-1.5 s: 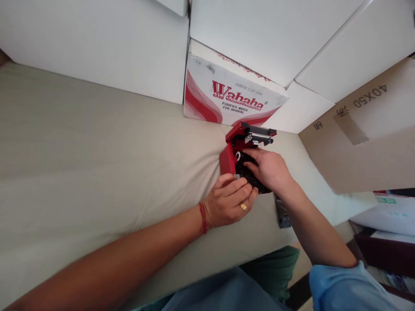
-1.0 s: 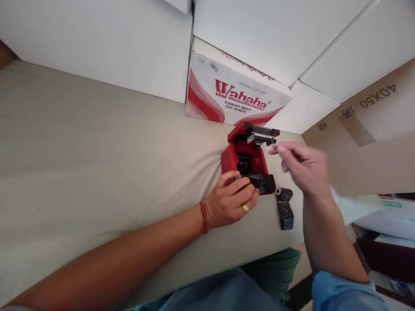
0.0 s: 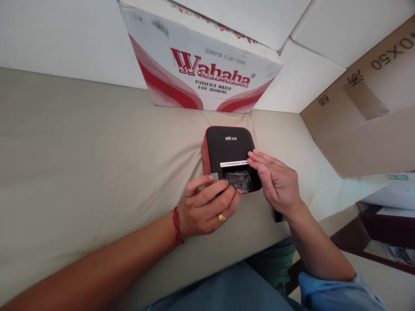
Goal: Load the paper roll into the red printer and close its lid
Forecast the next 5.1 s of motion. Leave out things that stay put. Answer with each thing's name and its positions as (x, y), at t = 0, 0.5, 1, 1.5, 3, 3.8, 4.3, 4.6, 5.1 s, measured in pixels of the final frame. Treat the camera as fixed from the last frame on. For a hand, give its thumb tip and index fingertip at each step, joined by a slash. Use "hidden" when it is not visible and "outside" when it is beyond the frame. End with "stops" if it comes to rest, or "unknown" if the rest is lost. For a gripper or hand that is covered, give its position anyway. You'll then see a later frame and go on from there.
black paper roll with white core: (237, 181) (235, 181) (237, 183) (230, 163) (263, 193) (251, 207) stops
black paper roll with white core: (279, 216) (279, 216) (279, 216) (279, 216) (279, 216) (243, 172) (226, 152) (223, 158) (220, 164)
left hand: (233, 196)/(240, 197) (232, 201)/(240, 197) (216, 179)/(202, 131) (220, 180)/(204, 127) (195, 171)/(197, 172) (197, 167)/(199, 170) (227, 200)/(238, 189) (234, 201)/(245, 197) (237, 203)/(247, 205)
right hand: (258, 168)/(242, 163) (247, 201)/(231, 189) (262, 202)/(243, 191) (260, 202)/(243, 193) (269, 194)/(265, 189) unknown

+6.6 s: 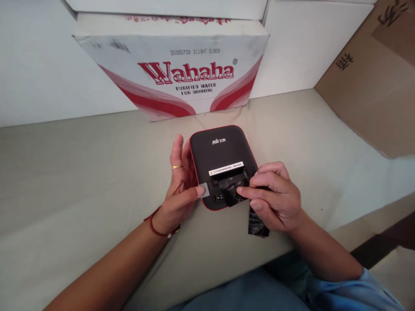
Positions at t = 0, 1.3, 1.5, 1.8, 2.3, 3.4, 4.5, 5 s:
black paper roll with white core: (258, 218) (258, 218) (258, 218) (258, 218) (264, 187) (200, 172) (227, 191) (228, 190)
black paper roll with white core: (232, 187) (242, 168) (296, 169) (279, 192) (260, 245) stops
left hand: (206, 188)/(183, 135) (194, 173)/(193, 173) (194, 175)/(193, 174) (195, 174)/(194, 173) (195, 174)/(196, 174) (228, 209)/(241, 212) (225, 214)/(234, 214) (198, 185)/(180, 153)
right hand: (252, 200)/(234, 195) (255, 169)/(252, 155) (297, 173)/(291, 164) (274, 180)/(265, 174) (277, 185)/(268, 166) (240, 103)/(238, 108) (255, 166)/(234, 161) (256, 218)/(231, 202)

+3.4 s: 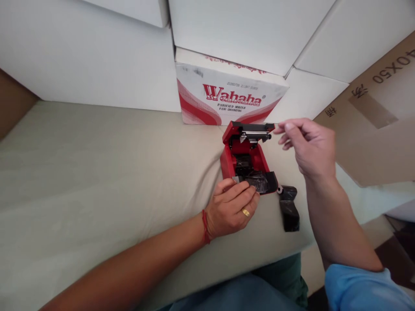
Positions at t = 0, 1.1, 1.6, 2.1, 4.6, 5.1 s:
black paper roll with white core: (243, 165) (256, 183) (256, 181) (255, 184) (269, 213) (269, 213)
black paper roll with white core: (288, 196) (288, 196) (288, 196) (288, 196) hidden (246, 157)
left hand: (252, 200)/(265, 201) (254, 201)/(261, 202) (234, 177)/(225, 151) (239, 180)/(225, 140) unknown
right hand: (279, 125)/(271, 128) (275, 170)/(259, 164) (280, 203)/(258, 193) (280, 207)/(260, 197) unknown

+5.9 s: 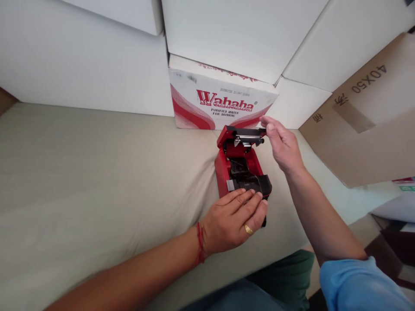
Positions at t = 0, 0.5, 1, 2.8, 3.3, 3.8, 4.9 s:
black paper roll with white core: (264, 221) (264, 221) (264, 221) (264, 221) (269, 198) (241, 171) (239, 173)
black paper roll with white core: (238, 166) (253, 182) (250, 189) (283, 192) (283, 218) stops
left hand: (257, 214)/(266, 205) (254, 217)/(269, 210) (227, 174)/(214, 145) unknown
right hand: (267, 124)/(257, 118) (270, 164)/(252, 169) (262, 193)/(245, 189) (289, 193)/(285, 188) (267, 193)/(264, 189) (248, 168)/(239, 160) (263, 203)/(251, 195)

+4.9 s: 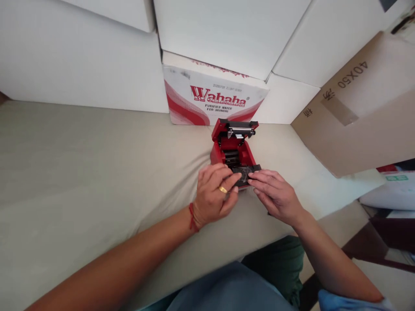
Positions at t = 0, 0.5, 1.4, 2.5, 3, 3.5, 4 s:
black paper roll with white core: (231, 160) (236, 154) (247, 171) (234, 160) (231, 158) (266, 187) (259, 197)
black paper roll with white core: (274, 203) (274, 203) (274, 203) (274, 203) (274, 203) (274, 203) (282, 185)
left hand: (233, 185)/(240, 172) (236, 188)/(254, 180) (237, 188)/(249, 181) (224, 173)/(212, 141) (220, 164)/(213, 145) (205, 165)/(206, 166) (207, 172)/(210, 174)
right hand: (256, 190)/(244, 183) (276, 129)/(265, 119) (260, 164)/(248, 159) (257, 166)/(247, 167) (236, 161)/(231, 156) (268, 186)/(266, 187) (280, 184)/(277, 180)

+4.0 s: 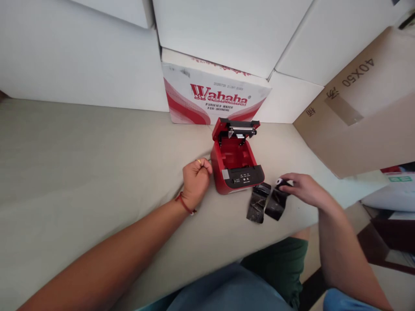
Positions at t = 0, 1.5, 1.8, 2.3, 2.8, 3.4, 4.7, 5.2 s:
black paper roll with white core: (283, 186) (230, 159) (232, 159) (245, 175) (244, 175) (245, 176) (279, 160) (277, 202)
left hand: (207, 173)/(210, 175) (241, 195)/(255, 191) (241, 196)/(254, 193) (240, 194)/(250, 192) (225, 174)/(217, 150) (223, 173)/(209, 138) (211, 164)/(201, 173) (211, 165)/(203, 172)
right hand: (281, 185)/(278, 181) (267, 127)/(262, 123) (262, 115)/(248, 116) (257, 165)/(245, 161) (255, 186)/(244, 177) (259, 188)/(249, 180) (278, 166)/(276, 159) (264, 183)/(257, 181)

